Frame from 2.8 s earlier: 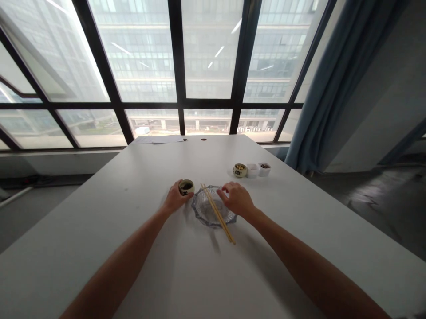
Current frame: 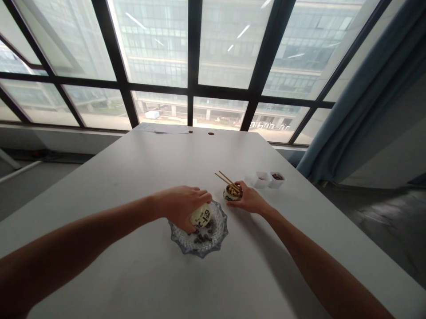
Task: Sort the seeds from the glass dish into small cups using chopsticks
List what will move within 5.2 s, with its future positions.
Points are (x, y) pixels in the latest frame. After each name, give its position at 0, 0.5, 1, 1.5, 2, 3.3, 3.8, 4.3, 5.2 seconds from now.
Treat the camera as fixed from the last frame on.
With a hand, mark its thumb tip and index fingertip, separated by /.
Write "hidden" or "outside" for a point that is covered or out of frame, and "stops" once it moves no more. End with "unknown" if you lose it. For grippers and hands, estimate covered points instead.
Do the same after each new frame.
cream ceramic cup with black characters: (201, 215) (202, 219) (198, 224) (195, 207) (187, 200) (192, 206) (190, 200) (196, 213) (183, 189)
pair of wooden chopsticks: (232, 184) (229, 190) (230, 197) (232, 196) (236, 201) (242, 216) (239, 219) (245, 225) (248, 189)
left hand: (193, 229)/(208, 205) (197, 233)/(208, 212) (193, 236)/(205, 216) (187, 230)/(199, 192) (184, 203)/(192, 189) (192, 220)/(203, 194) (186, 207)/(194, 187) (191, 225)/(205, 201) (183, 199)/(184, 172)
right hand: (228, 204)/(232, 187) (226, 204)/(230, 188) (226, 206)/(231, 189) (228, 208)/(232, 191) (240, 201)/(231, 202) (232, 218)/(215, 210) (236, 221)/(218, 213) (239, 228)/(221, 227) (239, 201)/(241, 187)

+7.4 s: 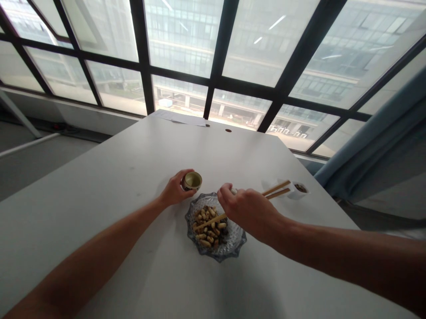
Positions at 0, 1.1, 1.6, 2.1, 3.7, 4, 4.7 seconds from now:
cream ceramic cup with black characters: (230, 199) (215, 181) (216, 185) stops
small translucent plastic container: (283, 187) (283, 187) (283, 190) (282, 192) hidden hidden (242, 191)
pair of wooden chopsticks: (243, 206) (217, 171) (283, 168) (276, 181) hidden hidden (247, 182)
right hand: (232, 198)/(224, 194) (216, 190)/(215, 177) (274, 184)/(277, 170) (280, 199)/(276, 186) unknown

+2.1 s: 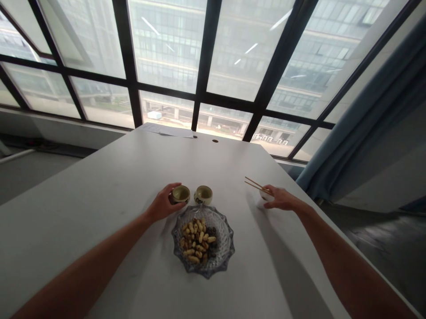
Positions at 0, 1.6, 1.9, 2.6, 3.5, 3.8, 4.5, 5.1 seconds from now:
small translucent plastic container: (267, 198) hidden hidden (228, 201) (227, 200) (227, 200) hidden hidden
small translucent plastic container: (281, 196) (281, 196) (281, 196) (281, 196) (278, 193) (244, 210) (232, 232) (244, 229)
pair of wooden chopsticks: (261, 188) hidden hidden (234, 190) (288, 183) (244, 199) (209, 217) (216, 214)

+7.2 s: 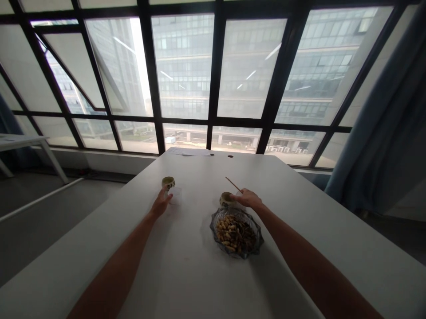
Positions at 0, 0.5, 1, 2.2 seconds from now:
cream ceramic cup with black characters: (227, 199) (201, 191) hidden (181, 187)
small translucent plastic container: (170, 192) (170, 192) (167, 192) (162, 189)
scalloped glass dish: (236, 233) (236, 233) (236, 233) (171, 208)
pair of wooden chopsticks: (237, 188) (203, 176) hidden (194, 210)
left hand: (172, 193)/(168, 186) (173, 196)/(169, 195) (168, 193)/(165, 189) (155, 192)/(156, 187)
right hand: (231, 195)/(240, 193) (201, 187)/(209, 181) unknown

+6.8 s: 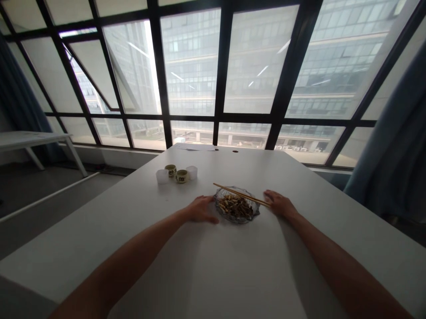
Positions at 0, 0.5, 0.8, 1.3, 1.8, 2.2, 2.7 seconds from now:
cream ceramic cup with black characters: (170, 170) (172, 173) (172, 169) (186, 169) (207, 173) (216, 175) (214, 175)
cream ceramic cup with black characters: (182, 176) (182, 176) (182, 178) (191, 178) (210, 184) (219, 186) (220, 185)
small translucent plastic container: (192, 174) (192, 174) (192, 174) (199, 173) (221, 179) (230, 180) (233, 179)
left hand: (217, 225)/(217, 202) (181, 177)/(179, 168) (182, 179)/(183, 168) (195, 181)/(197, 171) (216, 181)/(219, 176) (225, 182)/(228, 179) (222, 178)/(224, 174)
right hand: (268, 199)/(264, 195) (271, 186)/(271, 184) stops

